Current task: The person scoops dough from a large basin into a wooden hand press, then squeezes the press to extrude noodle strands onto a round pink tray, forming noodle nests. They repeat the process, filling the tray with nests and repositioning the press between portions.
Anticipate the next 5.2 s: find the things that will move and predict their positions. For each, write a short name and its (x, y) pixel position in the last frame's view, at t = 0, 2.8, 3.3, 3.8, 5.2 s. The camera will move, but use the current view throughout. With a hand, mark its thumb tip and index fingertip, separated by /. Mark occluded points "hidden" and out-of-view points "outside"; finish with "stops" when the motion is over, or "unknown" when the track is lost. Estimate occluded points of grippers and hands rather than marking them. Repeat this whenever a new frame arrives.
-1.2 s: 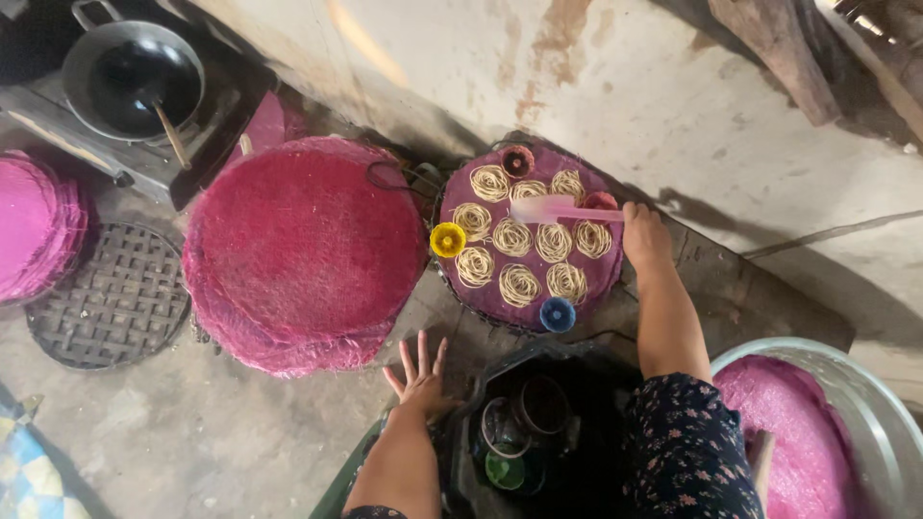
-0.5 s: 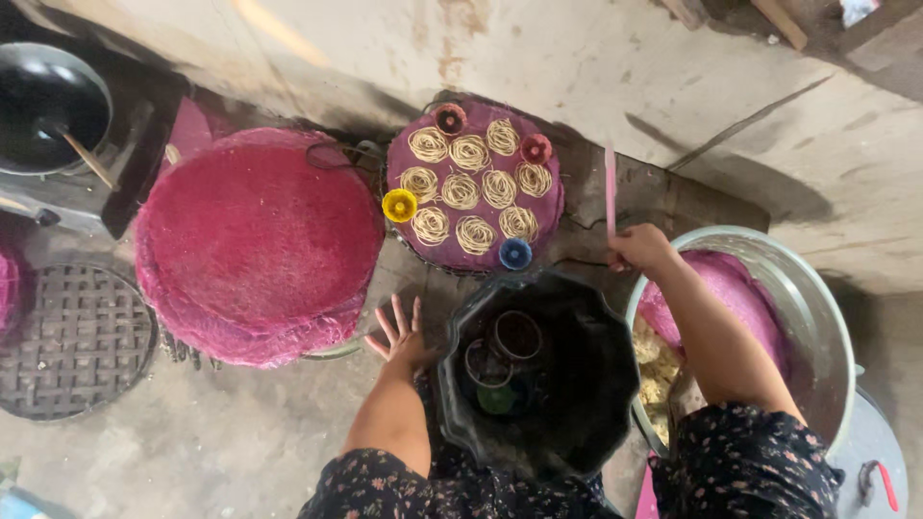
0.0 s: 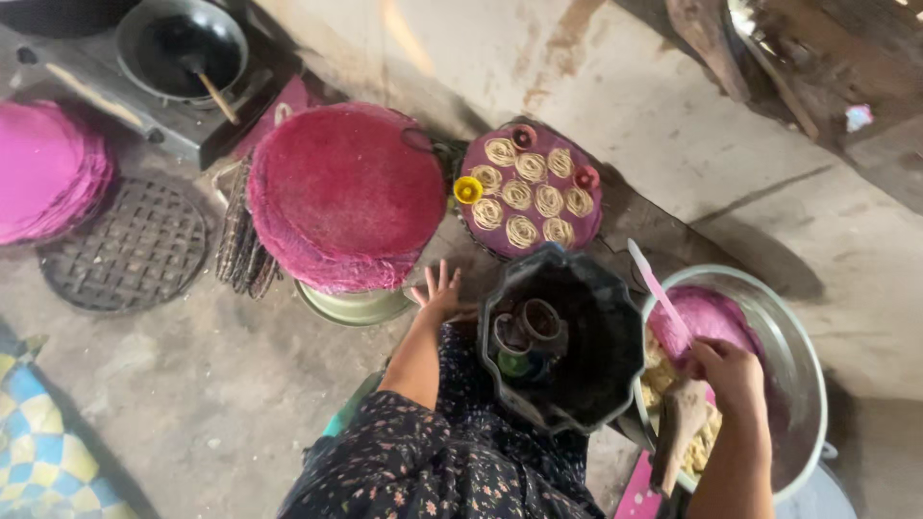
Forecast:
light brown woven tray: hidden (244, 220) (239, 262) (228, 300) (228, 300)
dark woven tray: hidden hidden (260, 215) (255, 245) (556, 321)
left hand: (485, 306)/(460, 260) (267, 239)/(253, 239) (266, 282)/(254, 280) (285, 283)/(272, 284) (520, 445)/(552, 414)

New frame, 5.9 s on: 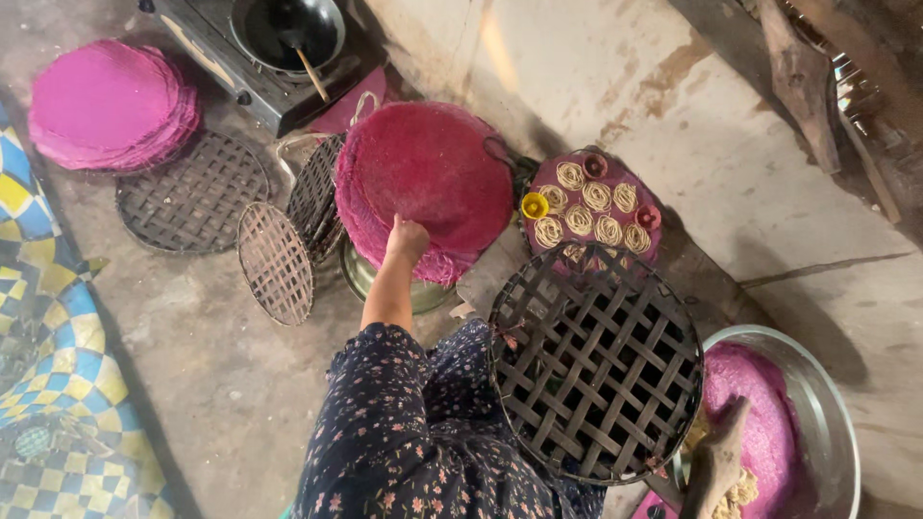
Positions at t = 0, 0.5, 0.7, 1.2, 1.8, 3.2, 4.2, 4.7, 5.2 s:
dark woven tray: (596, 362) (596, 362) (596, 362) (596, 362) (582, 357) (612, 381) stops
round crimson mesh sheet: (431, 179) (465, 165) (578, 153) (630, 310) (601, 365) (618, 382) stops
wooden press plunger: (717, 457) (717, 457) (717, 457) (717, 457) (717, 457) (699, 453) (869, 473) (897, 517) (804, 455)
wooden press barrel with handles: hidden hidden hidden hidden hidden (678, 460) (745, 404) (666, 339) (668, 324)
left hand: (425, 227)/(420, 227) (440, 153)/(434, 148) (527, 134)/(527, 125) (525, 248)/(515, 238) (500, 335)/(467, 270) (518, 339)/(508, 282) (715, 399)/(715, 382) (673, 387)/(709, 346) (702, 370)/(729, 331)
right hand: (725, 431)/(727, 401) (691, 472)/(699, 455) (667, 461)/(674, 438) (645, 408)/(667, 385) (576, 383)/(623, 358) (674, 477)/(694, 479) (806, 443)/(853, 451) outside (830, 497)/(844, 492)

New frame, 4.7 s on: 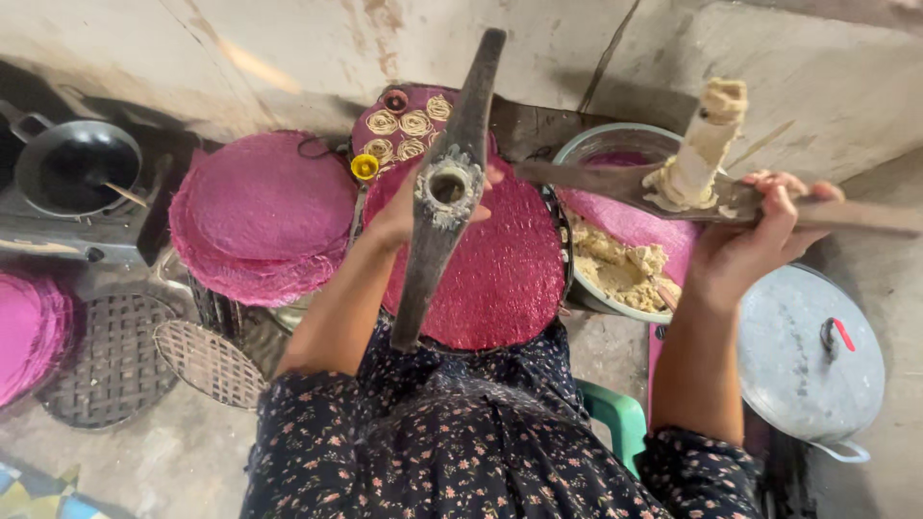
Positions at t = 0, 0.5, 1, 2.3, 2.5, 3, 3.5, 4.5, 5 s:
wooden press plunger: (695, 192) (578, 192) (548, 204) (568, 278) (587, 282) (595, 267) (589, 270) (587, 277) (587, 281)
wooden press barrel with handles: (448, 187) (411, 173) (421, 186) (528, 237) (572, 240) (617, 237) (613, 227) (609, 223) (613, 241)
long wooden spatula: (668, 293) (668, 293) (694, 330) (689, 294) (734, 260) (733, 225) (789, 212) (794, 197) (724, 221)
left hand: (481, 219)/(481, 169) (472, 189)/(449, 144) (478, 200)/(460, 160) (544, 263)/(541, 232) (576, 254)/(580, 236) (604, 242)/(605, 228) (602, 239)/(601, 221) (601, 235)/(595, 218) (604, 245)/(599, 231)
right hand: (766, 191)/(812, 177) (643, 213)/(652, 203) (665, 295)/(674, 295) (661, 293)/(664, 293) (739, 276)/(729, 257) (685, 236)/(678, 227) (754, 214)/(758, 206) (760, 204)/(779, 198) (674, 234)/(684, 224)

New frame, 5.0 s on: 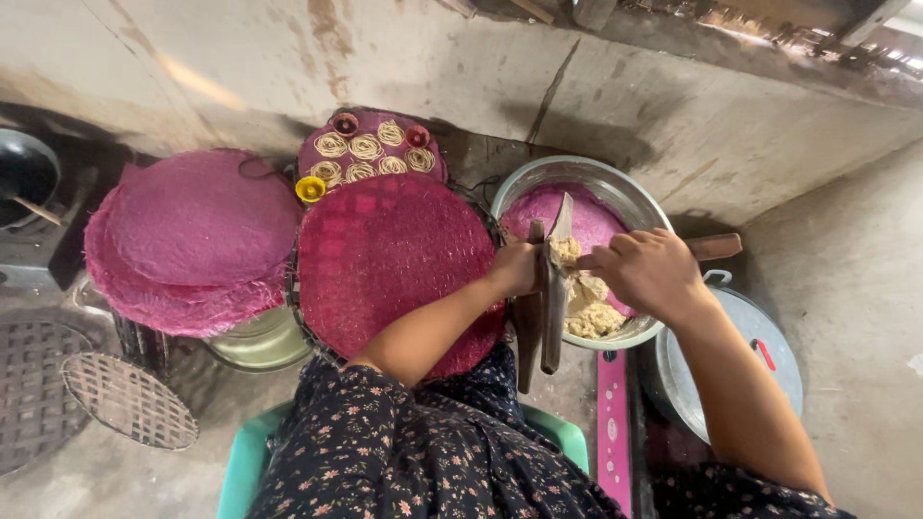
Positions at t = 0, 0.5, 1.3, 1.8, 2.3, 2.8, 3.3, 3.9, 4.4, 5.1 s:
wooden press plunger: (529, 308) (530, 305) (547, 311) (533, 302) (531, 304) (530, 323) (495, 318) (475, 296) (498, 263) (439, 277)
wooden press barrel with handles: (555, 268) (556, 262) (562, 266) (550, 254) (550, 257) (535, 254) (437, 241) (354, 216) (362, 289) (429, 300)
long wooden spatula: (649, 254) (693, 252) (602, 288) (613, 298) (610, 303) (612, 319) (647, 348) (601, 328) stops
left hand: (547, 272)/(542, 258) (544, 270)/(543, 252) (553, 271)/(549, 259) (539, 260)/(536, 253) (541, 267)/(536, 249) (532, 259)/(529, 252) (466, 243)/(475, 241) (407, 248)/(401, 190) (367, 315)/(380, 265) (425, 321)/(426, 299)
right hand: (605, 266)/(613, 257) (647, 263)/(658, 251) (604, 293)/(609, 289) (605, 296)/(620, 290) (597, 300)/(610, 296) (605, 314)/(614, 312) (620, 331)/(633, 338) (563, 293)/(492, 292) (488, 322)/(506, 231) (437, 350)/(445, 282)

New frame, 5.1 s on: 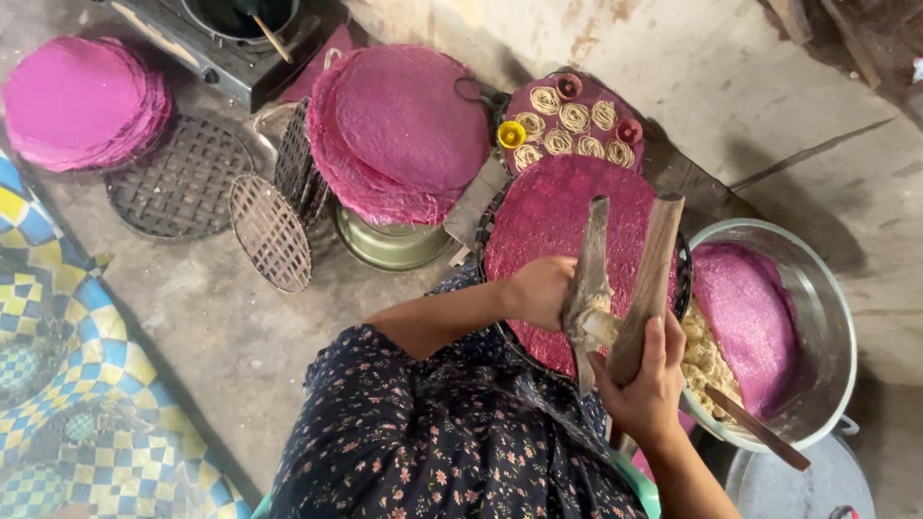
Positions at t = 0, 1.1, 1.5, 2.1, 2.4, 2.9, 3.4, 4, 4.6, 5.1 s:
wooden press plunger: (645, 300) (631, 319) (646, 320) (643, 339) (626, 339) (620, 335) (642, 327) (630, 306) (583, 278) (599, 293)
wooden press barrel with handles: (590, 303) (587, 317) (600, 317) (600, 325) (584, 323) (580, 321) (600, 315) (580, 309) (555, 292) (562, 289)
left hand: (575, 320)/(586, 301) (553, 154)/(590, 184) (563, 139)/(602, 179) (572, 161)/(632, 203) (583, 253)/(602, 263) (555, 277)/(553, 288) (526, 334)/(520, 308) (510, 106)/(613, 129) (493, 121)/(547, 119) (485, 110)/(548, 107)
right hand: (593, 359)/(659, 313) (660, 393)/(611, 376) (678, 416)/(637, 383) (662, 436)/(642, 394) (646, 432)/(628, 392) (639, 425)/(621, 382) (648, 424)/(623, 392) (656, 405)/(610, 365) (619, 341)/(593, 336) (633, 363)/(614, 353)

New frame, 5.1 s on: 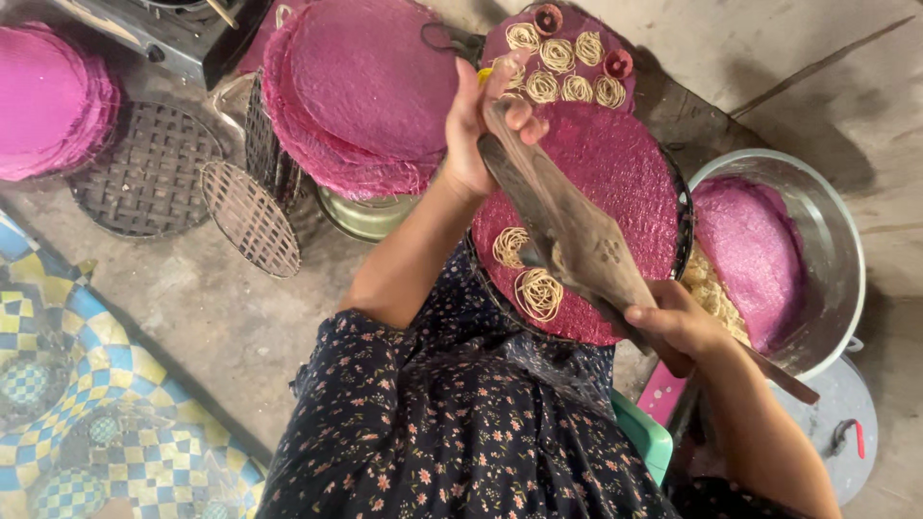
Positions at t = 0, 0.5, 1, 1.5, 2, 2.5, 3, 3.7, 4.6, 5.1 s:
wooden press plunger: (594, 248) (573, 249) (569, 260) (580, 255) (597, 217) (554, 165) (561, 173) (562, 194) (603, 168) (642, 260)
wooden press barrel with handles: (555, 248) (532, 243) (528, 251) (544, 248) (559, 218) (528, 175) (531, 179) (527, 195) (571, 174) (612, 266)
left hand: (452, 61)/(523, 49) (421, 63)/(495, 52) (557, 218)/(562, 226) (535, 218)/(536, 231) (487, 46)/(570, 56) (437, 3)/outside outside (424, 18)/(499, 1) (540, 173)/(536, 160) (580, 58)/(656, 64)
right hand: (634, 314)/(614, 303) (611, 316)/(599, 297) (608, 331)/(603, 299) (611, 323)/(606, 290) (627, 289)/(603, 276) (588, 215)/(584, 225) (599, 230)/(596, 226) (593, 251)/(593, 228) (622, 236)/(615, 222) (674, 309)/(636, 332)

